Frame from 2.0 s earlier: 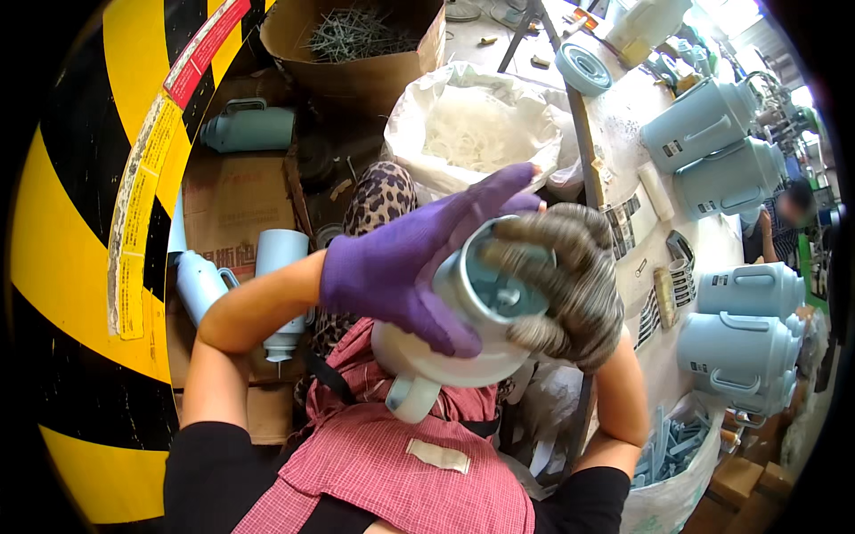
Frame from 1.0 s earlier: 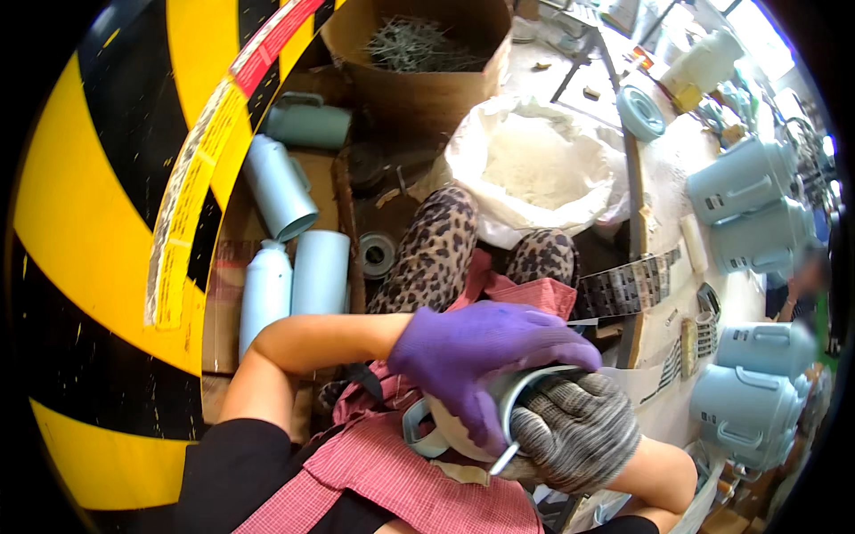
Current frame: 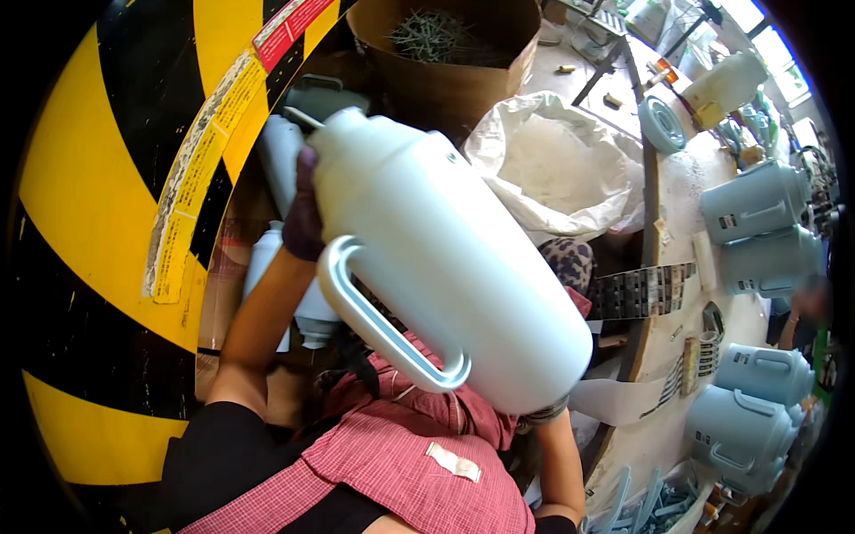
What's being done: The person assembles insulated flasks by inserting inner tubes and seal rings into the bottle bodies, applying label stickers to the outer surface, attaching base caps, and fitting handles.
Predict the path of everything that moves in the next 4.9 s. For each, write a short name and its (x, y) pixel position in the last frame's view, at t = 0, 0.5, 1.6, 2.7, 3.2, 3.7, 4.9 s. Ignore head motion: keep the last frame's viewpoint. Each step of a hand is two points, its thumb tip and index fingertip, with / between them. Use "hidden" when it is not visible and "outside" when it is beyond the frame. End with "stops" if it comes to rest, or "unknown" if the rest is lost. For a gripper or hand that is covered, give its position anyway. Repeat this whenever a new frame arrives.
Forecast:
light blue flask body: (448, 267) (459, 321) (445, 303) (371, 142) (417, 169) stops
light blue flask body: hidden hidden hidden hidden (244, 99) (188, 118) (308, 184)
left hand: (298, 152)/(376, 139) (390, 240)/(419, 184) (324, 227)/(414, 128) (308, 182)/(263, 110) (418, 186)/(396, 149) (206, 133)/(215, 125) (360, 238)/(297, 156)
right hand: (535, 363)/(536, 356) (512, 380)/(512, 374) (505, 386)/(505, 378) (612, 331)/(609, 314) (610, 310)/(613, 301) (583, 251)/(584, 253) (321, 253)/(327, 176)

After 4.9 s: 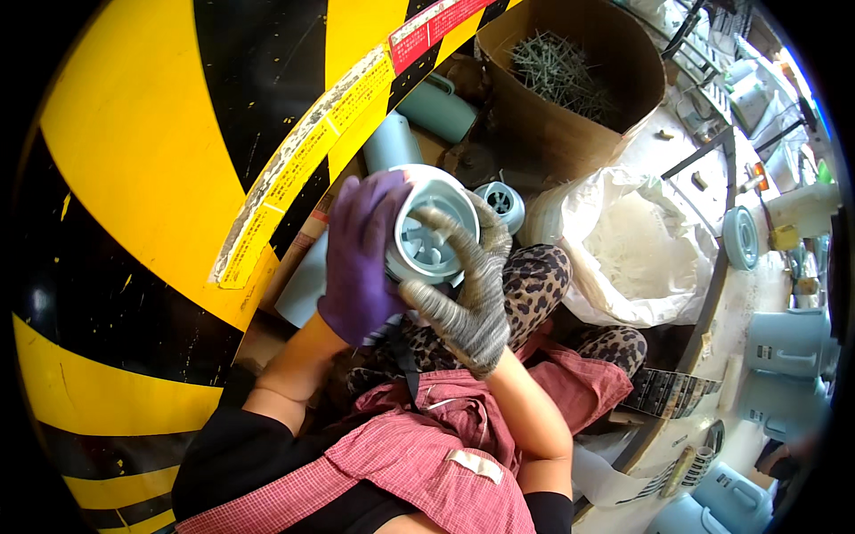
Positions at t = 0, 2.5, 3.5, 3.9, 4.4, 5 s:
light blue flask body: (421, 234) (549, 350) (389, 290) stops
light blue flask body: (361, 55) (361, 55) (361, 55) (361, 55) (325, 54) (377, 102)
left hand: (446, 282)/(411, 188) (439, 195)/(495, 187) (254, 337)/(239, 338) (321, 206)/(319, 197) (336, 68)/(330, 69) (302, 154)/(303, 164)
right hand: (405, 287)/(434, 216) (638, 361)/(632, 346) (631, 370)/(627, 354) (619, 342)/(614, 336) (590, 319)/(591, 320) (585, 330)/(581, 322)

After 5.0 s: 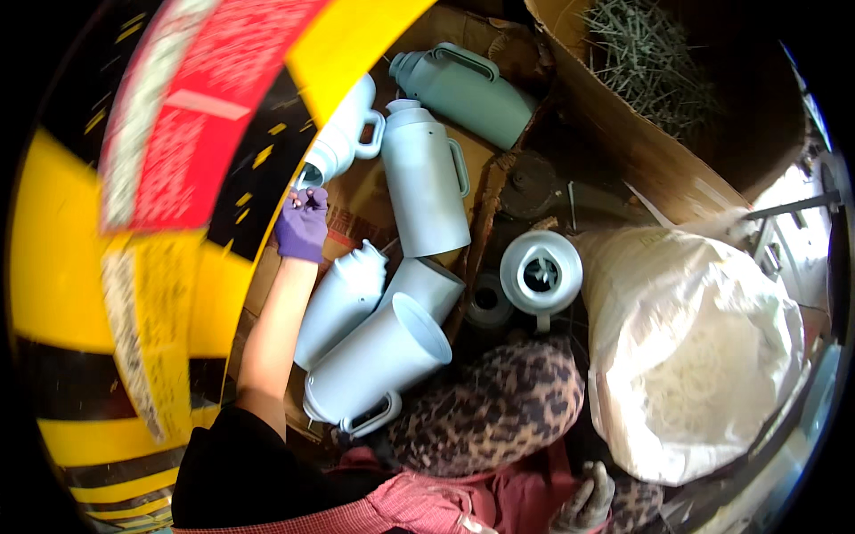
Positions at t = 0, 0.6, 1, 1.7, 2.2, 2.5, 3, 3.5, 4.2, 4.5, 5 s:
light blue flask body: (341, 131) outside outside outside outside hidden outside outside outside outside outside
left hand: (290, 187)/(292, 200) (322, 486)/(311, 471) unknown
right hand: (590, 479)/(593, 465) (330, 442)/(299, 451) unknown

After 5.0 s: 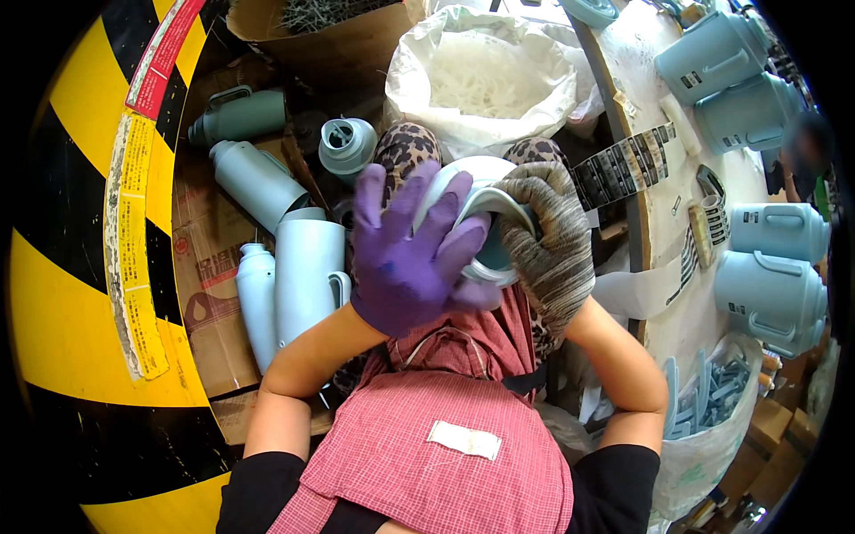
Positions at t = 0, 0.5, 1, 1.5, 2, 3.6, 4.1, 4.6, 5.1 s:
light blue flask body: (474, 214) (489, 221) (484, 223) (489, 220) (433, 137) (483, 212) (468, 212) (458, 211) (443, 230)
black and pink rectangular label: hidden hidden hidden hidden hidden (506, 309) (474, 300) (440, 298) hidden
white backing strip of logo stickers: (655, 284) (655, 284) (655, 284) (655, 284) (655, 284) (655, 284) (655, 284) (655, 284) (672, 302)
left hand: (506, 286)/(465, 228) (524, 284)/(474, 224) (506, 278)/(474, 251) (509, 277)/(487, 249) (315, 23)/(380, 20) (471, 310)/(485, 301) (460, 320)/(468, 270) (455, 99)/(472, 79) (446, 84)/(437, 86)
right hand: (505, 220)/(496, 189) (518, 242)/(508, 221) (515, 243)/(507, 224) (519, 248)/(514, 238) (672, 144)/(683, 136) (517, 307)/(528, 281) (530, 268)/(545, 236) (655, 284)/(667, 271) (657, 278)/(669, 268)

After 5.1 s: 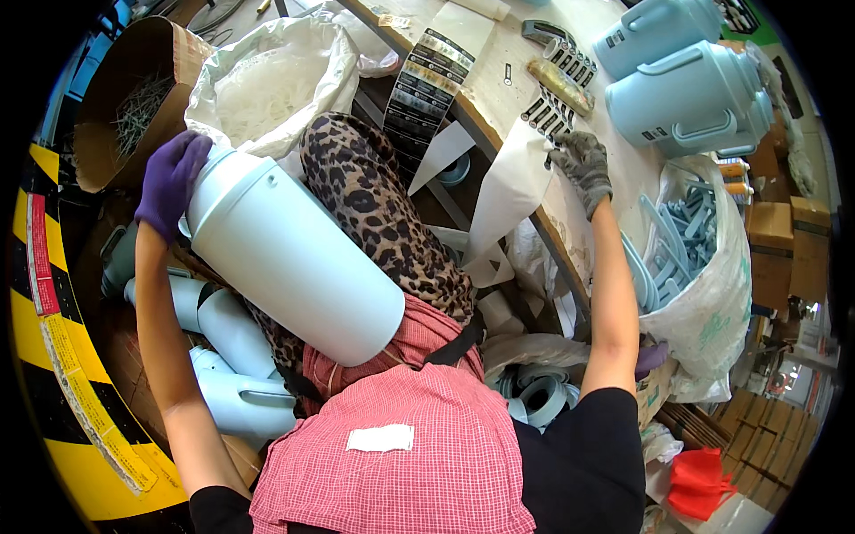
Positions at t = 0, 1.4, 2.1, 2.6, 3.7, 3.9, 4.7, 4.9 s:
light blue flask body: (287, 251) (288, 215) (288, 215) (323, 234) (334, 244) (332, 245) (335, 243) (343, 245)
narrow black logo sticker: hidden (564, 148) (515, 227) (423, 196) (288, 193) (288, 192) (283, 191) (293, 186)
left hand: (206, 139)/(208, 143) (538, 150)/(550, 134) (515, 132)/(498, 123) (358, 297)/(342, 263) (270, 198)/(254, 208) (272, 196)/(254, 206) (293, 180)/(247, 143) (235, 182)/(220, 146)
right hand: (548, 156)/(557, 139) (565, 151)/(567, 132) (523, 232)/(530, 217) (425, 178)/(422, 168) (304, 189)/(316, 165) (302, 185)/(314, 163) (322, 180)/(326, 135) (502, 296)/(500, 298)

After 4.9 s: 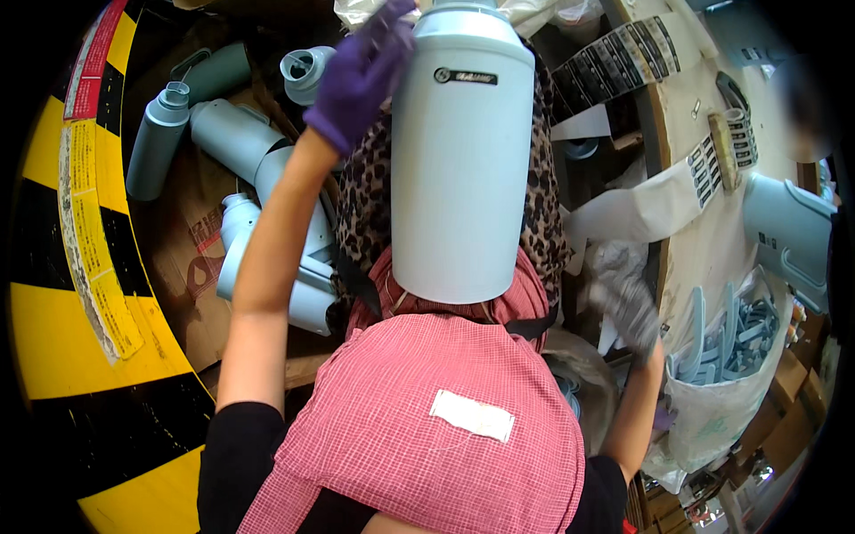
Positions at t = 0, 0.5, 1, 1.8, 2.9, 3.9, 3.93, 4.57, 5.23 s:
light blue flask body: (461, 160) (448, 149) (446, 75) (348, 45) (468, 139) (313, 112) (313, 109) (396, 161) (392, 152)
narrow black logo sticker: (465, 77) (452, 62) outside (219, 125) (322, 187) (235, 207) (238, 207) (268, 232) (261, 248)
round light blue base cap: hidden hidden hidden (521, 254) (678, 209) (584, 132) (582, 133) (586, 139) (624, 193)
left hand: (402, 39)/outside (461, 12)/(489, 9) outside (231, 103)/(226, 77) (299, 145)/(294, 121) (201, 202)/(216, 181) (206, 202)/(219, 182) (258, 190)/(253, 169) (212, 180)/(198, 157)
right hand: (594, 295)/(587, 294) (523, 390)/(533, 376) (531, 411)/(541, 387) (493, 319)/(490, 287) (602, 295)/(668, 266) (550, 158)/(592, 124) (548, 158)/(591, 125) (564, 234)/(597, 163) (685, 258)/(642, 133)

